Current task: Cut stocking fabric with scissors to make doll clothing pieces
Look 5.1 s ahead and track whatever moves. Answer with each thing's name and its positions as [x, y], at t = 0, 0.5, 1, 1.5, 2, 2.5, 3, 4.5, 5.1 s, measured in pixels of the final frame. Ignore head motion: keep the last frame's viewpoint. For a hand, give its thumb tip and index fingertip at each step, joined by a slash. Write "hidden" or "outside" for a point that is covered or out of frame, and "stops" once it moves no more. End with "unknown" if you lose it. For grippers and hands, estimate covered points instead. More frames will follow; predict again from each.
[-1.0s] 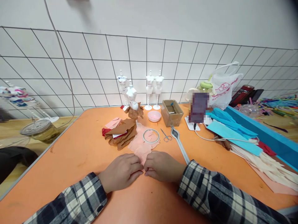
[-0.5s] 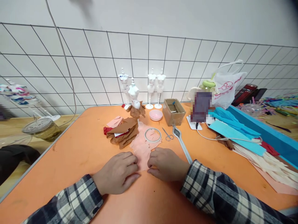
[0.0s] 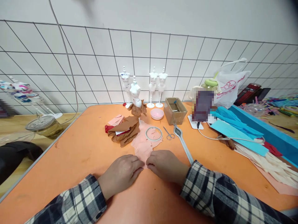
small pink stocking fabric piece: [145, 154] [144, 154] [145, 155] [145, 155] [145, 157] [144, 158] [146, 162] stops
left hand: [142, 167]/[143, 169] [141, 166]/[142, 168] [141, 164]/[143, 167] [141, 164]/[142, 166] [141, 165]/[142, 165] [143, 165]/[140, 162] [142, 165]/[142, 168] [141, 164]/[142, 166] [142, 163]/[143, 165]

